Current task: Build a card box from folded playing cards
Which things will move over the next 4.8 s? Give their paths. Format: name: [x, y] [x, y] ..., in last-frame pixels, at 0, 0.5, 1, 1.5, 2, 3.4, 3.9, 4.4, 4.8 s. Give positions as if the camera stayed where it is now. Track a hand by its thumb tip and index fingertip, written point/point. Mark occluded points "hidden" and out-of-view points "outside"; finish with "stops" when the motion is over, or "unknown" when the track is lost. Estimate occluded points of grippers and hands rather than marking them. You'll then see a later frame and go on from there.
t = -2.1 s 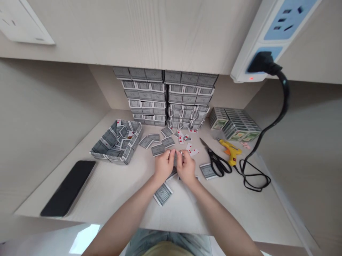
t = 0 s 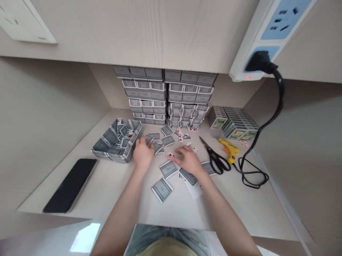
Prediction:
red hearts card piece: [172, 157] [171, 157] [171, 157] [172, 157] [175, 160] [179, 155] stops
left hand: [152, 143]/[148, 138] [165, 149]/[167, 144] [170, 152]/[173, 145] [169, 148]/[168, 138] [161, 147]/[159, 140] [178, 135]/[177, 132] [178, 133]/[176, 133] [179, 135]/[178, 134] [182, 146]/[182, 142]
right hand: [173, 157]/[176, 152] [174, 159]/[174, 155] [176, 155]/[175, 147] [176, 155]/[174, 150] [177, 154]/[175, 151] [187, 146]/[184, 146] [187, 147]/[184, 146] [187, 147]/[184, 146] [191, 144]/[188, 143]

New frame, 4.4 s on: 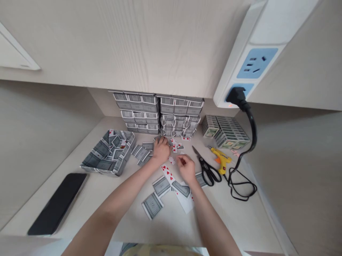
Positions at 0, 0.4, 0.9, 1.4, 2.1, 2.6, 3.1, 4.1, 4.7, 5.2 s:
gray-backed playing card: [153, 206] [153, 206] [153, 206] [153, 206] [153, 196] [144, 182] [135, 185] stops
gray-backed playing card: [161, 186] [161, 186] [161, 186] [161, 186] [161, 186] [163, 175] [152, 173] [150, 178] stops
folded gray card strip: [181, 188] [181, 188] [181, 188] [181, 188] [180, 190] [180, 186] [183, 186] [188, 183] [185, 183] [182, 169]
red hearts card piece: [167, 173] [167, 173] [167, 173] [167, 173] [167, 173] [167, 173] [167, 173] hidden [168, 182] [172, 175]
left hand: [172, 147]/[171, 144] [174, 159]/[175, 154] [178, 167]/[179, 159] [158, 183]/[163, 172] [161, 197]/[158, 176] [165, 184]/[169, 172] [154, 184]/[161, 173] [172, 189]/[176, 183] [165, 177]/[169, 174] [175, 170]/[179, 170]
right hand: [179, 159]/[176, 158] [183, 157]/[180, 155] [179, 147]/[180, 142] [177, 151]/[178, 145] [177, 198]/[178, 180] [188, 193]/[186, 182] [185, 190]/[184, 183] [190, 186]/[190, 185] [188, 188]/[189, 188] [184, 173]/[183, 171]

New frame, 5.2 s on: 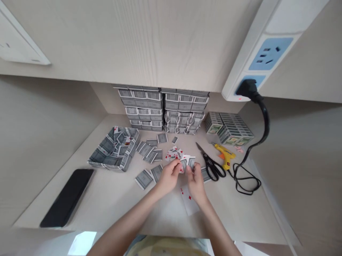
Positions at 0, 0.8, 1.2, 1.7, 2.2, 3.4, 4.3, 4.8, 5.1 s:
ace of diamonds card: [190, 199] [190, 197] [190, 195] [197, 190] [179, 170] [181, 165] [171, 172] [152, 157] [154, 157]
gray-backed playing card: [144, 179] [144, 179] [144, 179] [144, 179] [144, 182] [161, 165] [164, 173] hidden hidden
gray-backed playing card: [157, 173] [157, 173] [157, 173] [157, 173] [157, 173] hidden hidden [157, 175] [167, 169]
folded gray card strip: [189, 164] [170, 164] [169, 175] [185, 181] stops
left hand: [181, 165]/[184, 165] [173, 167]/[172, 168] [173, 179]/[171, 175] [181, 177]/[184, 167] [145, 186]/[148, 173] [168, 174]/[164, 156] [172, 183]/[170, 164] [155, 163]/[147, 152] [156, 164]/[150, 152]
right hand: [189, 168]/[189, 166] [192, 213]/[190, 186] [190, 205]/[192, 186] [198, 183]/[201, 179] [180, 170]/[182, 158] [183, 165]/[187, 153] [177, 169]/[177, 156] [155, 184]/[161, 163] [168, 178]/[169, 163]

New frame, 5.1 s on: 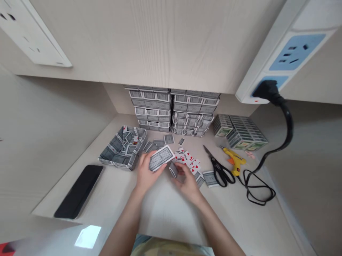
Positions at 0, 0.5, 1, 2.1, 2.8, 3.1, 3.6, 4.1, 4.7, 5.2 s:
ace of diamonds card: [161, 158] [166, 162] [169, 167] [176, 174] [177, 175] [177, 175] [175, 172] [173, 174] stops
gray-backed playing card: [174, 170] [185, 164] [183, 166] [184, 175] hidden hidden hidden hidden hidden hidden
left hand: [163, 165]/[157, 153] [166, 168]/[162, 156] [169, 174]/[169, 161] [175, 182]/[176, 168] [177, 184]/[177, 167] [177, 184]/[177, 168] [173, 180]/[174, 166] [176, 196]/[176, 175] [176, 197]/[172, 174] [177, 197]/[173, 174]
right hand: [174, 179]/[175, 164] [187, 172]/[188, 157] [191, 176]/[184, 158] [180, 184]/[179, 166] [181, 184]/[178, 163] [181, 183]/[181, 161] [179, 184]/[183, 159] [210, 153]/[209, 147] [227, 135]/[227, 128] [229, 133]/[234, 133]

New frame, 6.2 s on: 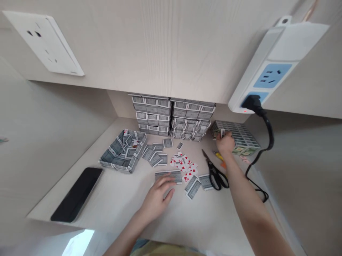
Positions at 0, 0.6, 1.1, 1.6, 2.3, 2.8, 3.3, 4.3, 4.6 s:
green playing card pack: [223, 134] [185, 157] [182, 162] [184, 163] [182, 165] [182, 162] [183, 163] [183, 167] [184, 168]
left hand: [173, 191]/[178, 186] [184, 167]/[177, 148] [178, 168]/[172, 153] [176, 166]/[177, 159] [175, 165]/[177, 160] [176, 170]/[177, 166] [176, 168]/[174, 155] [175, 167]/[177, 162] [175, 166]/[176, 164]
right hand: [218, 135]/[225, 134] [196, 155]/[195, 150] [192, 161]/[186, 158] [190, 164]/[185, 160] [187, 166]/[185, 160] [190, 163]/[188, 155] [189, 165]/[189, 157] [188, 172]/[188, 166] [187, 172]/[187, 166]

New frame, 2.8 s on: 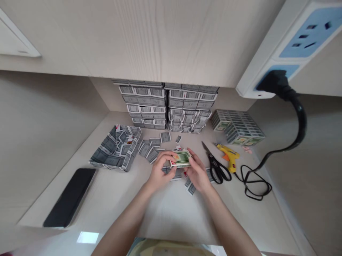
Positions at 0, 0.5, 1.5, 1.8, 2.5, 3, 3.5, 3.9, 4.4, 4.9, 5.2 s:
green playing card pack: [181, 158] [182, 159] [182, 164] [184, 164] [183, 160] [184, 157] [187, 159] [187, 160] [186, 159] [188, 157] [186, 159]
left hand: [175, 167]/[176, 163] [175, 165]/[172, 151] [174, 164]/[175, 159] [173, 163]/[175, 161] [170, 159]/[172, 160] [172, 161]/[174, 162] [175, 163]/[176, 164] [175, 165]/[177, 165] [175, 165]/[177, 166] [173, 164]/[174, 165] [180, 166]/[178, 154]
right hand: [190, 159]/[188, 150] [189, 162]/[189, 152] [187, 169]/[188, 162] [187, 169]/[187, 163] [186, 166]/[186, 157] [189, 163]/[190, 154] [192, 159]/[193, 155] [193, 157]/[193, 157] [193, 156]/[191, 156] [195, 155]/[192, 154] [192, 157]/[191, 156]

